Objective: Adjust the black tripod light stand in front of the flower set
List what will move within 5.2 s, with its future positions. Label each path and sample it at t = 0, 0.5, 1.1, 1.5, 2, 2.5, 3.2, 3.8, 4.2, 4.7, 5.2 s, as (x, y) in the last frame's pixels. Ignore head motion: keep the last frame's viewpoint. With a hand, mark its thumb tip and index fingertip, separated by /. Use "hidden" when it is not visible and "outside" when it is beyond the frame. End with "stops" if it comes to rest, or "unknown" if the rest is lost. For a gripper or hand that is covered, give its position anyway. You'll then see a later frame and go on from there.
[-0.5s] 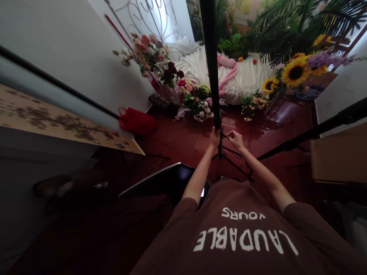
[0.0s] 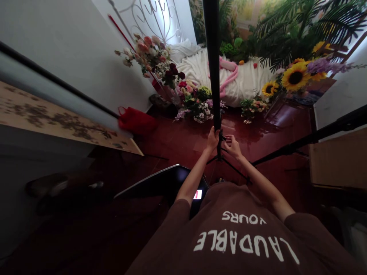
black tripod light stand: (306, 141) (306, 141) (306, 141) (306, 141) (306, 141) (306, 141) (312, 133) (309, 135) (309, 135) (312, 138) (308, 138)
left hand: (218, 130)/(219, 129) (218, 118)/(218, 117) (218, 117)/(218, 116) (218, 118)/(218, 115) (218, 130)/(216, 124) (246, 150)/(246, 148) (294, 148)/(295, 144) stops
right hand: (224, 143)/(225, 137) (225, 151)/(224, 140) (222, 140)/(224, 139) (222, 136)/(223, 140) (234, 150)/(232, 150) (270, 170)/(268, 168) (303, 149)/(297, 155) (298, 155)/(303, 154) (308, 155)/(310, 149) (332, 131)/(362, 111) (306, 143)/(321, 131)

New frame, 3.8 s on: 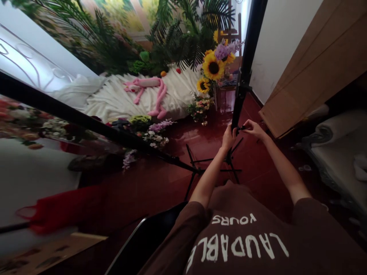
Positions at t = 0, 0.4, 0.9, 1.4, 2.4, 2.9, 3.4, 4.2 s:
black tripod light stand: (237, 111) (238, 111) (237, 114) (237, 115) (237, 116) (237, 116) (237, 115) (240, 120)
left hand: (236, 128)/(235, 124) (236, 128)/(235, 123) (236, 128)/(235, 124) (236, 128)/(235, 123) (236, 129)/(235, 124) (236, 129)/(235, 124) (229, 142)/(229, 138) (165, 153)/(166, 152)
right hand: (241, 131)/(244, 128) (245, 128)/(244, 122) (235, 105)/(242, 79) (233, 122)/(236, 106) (244, 127)/(245, 122) (242, 124)/(241, 126) (243, 129)/(241, 127) (219, 165)/(216, 165)

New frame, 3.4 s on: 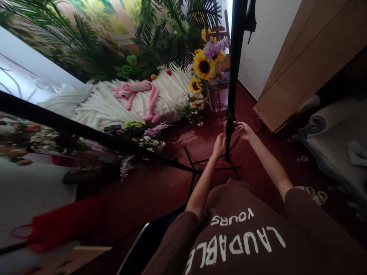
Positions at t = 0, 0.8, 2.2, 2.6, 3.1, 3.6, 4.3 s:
left hand: (226, 139)/(225, 136) (161, 155)/(163, 154) (163, 154)/(162, 154) stops
right hand: (238, 124)/(236, 123) (218, 163)/(215, 163) (170, 161)/(177, 160) (166, 155)/(166, 150) (109, 148)/(99, 133) (131, 154)/(125, 143) (163, 163)/(157, 150)

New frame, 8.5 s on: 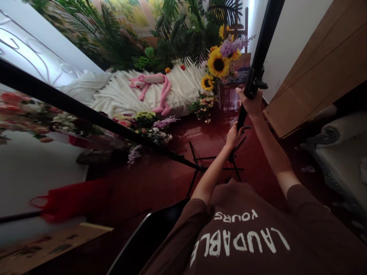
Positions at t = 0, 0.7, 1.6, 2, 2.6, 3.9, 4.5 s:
left hand: (243, 127)/(240, 122) (243, 127)/(241, 122) (243, 127)/(241, 123) (243, 127)/(241, 123) (220, 152)/(221, 153) (173, 150)/(171, 149) (172, 151)/(171, 150)
right hand: (238, 87)/(235, 94) (235, 90)/(238, 101) (249, 123)/(248, 123) (248, 126)/(246, 125) (249, 151)/(247, 149) (179, 154)/(179, 157) (192, 163)/(189, 165)

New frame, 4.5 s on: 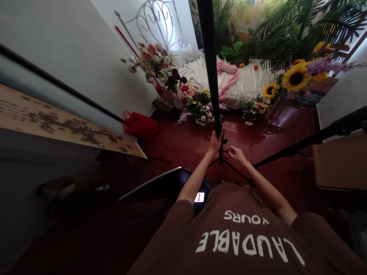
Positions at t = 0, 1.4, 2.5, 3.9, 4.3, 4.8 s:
black tripod light stand: (306, 142) (306, 142) (306, 142) (306, 142) (310, 135) (309, 136)
left hand: (221, 133)/(220, 131) (225, 109)/(221, 115) (225, 110)/(222, 115) (288, 153)/(288, 139) (304, 149)/(300, 142) (303, 149)/(297, 144)
right hand: (229, 152)/(226, 152) (224, 143)/(225, 136) (225, 135)/(223, 146) (300, 159)/(293, 162) (300, 151)/(297, 157) (298, 155)/(298, 152)

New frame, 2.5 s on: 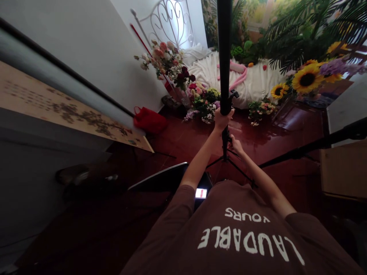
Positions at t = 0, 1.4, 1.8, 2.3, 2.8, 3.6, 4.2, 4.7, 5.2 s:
black tripod light stand: (313, 147) (313, 147) (320, 138) (320, 139) (319, 140) (326, 141) (319, 140) stops
left hand: (234, 109)/(230, 113) (295, 155)/(296, 141) (312, 153)/(308, 145) (311, 152)/(305, 147) (311, 152)/(305, 147) (308, 153)/(304, 146) (300, 153)/(301, 144) (310, 154)/(304, 149) (309, 155)/(304, 149)
right hand: (231, 134)/(229, 144) (307, 163)/(300, 165) (307, 154)/(305, 161) (305, 158)/(305, 155) (311, 164)/(305, 157) (327, 126)/(346, 118) (301, 143)/(306, 136) (308, 164)/(319, 154) (313, 153)/(315, 150)

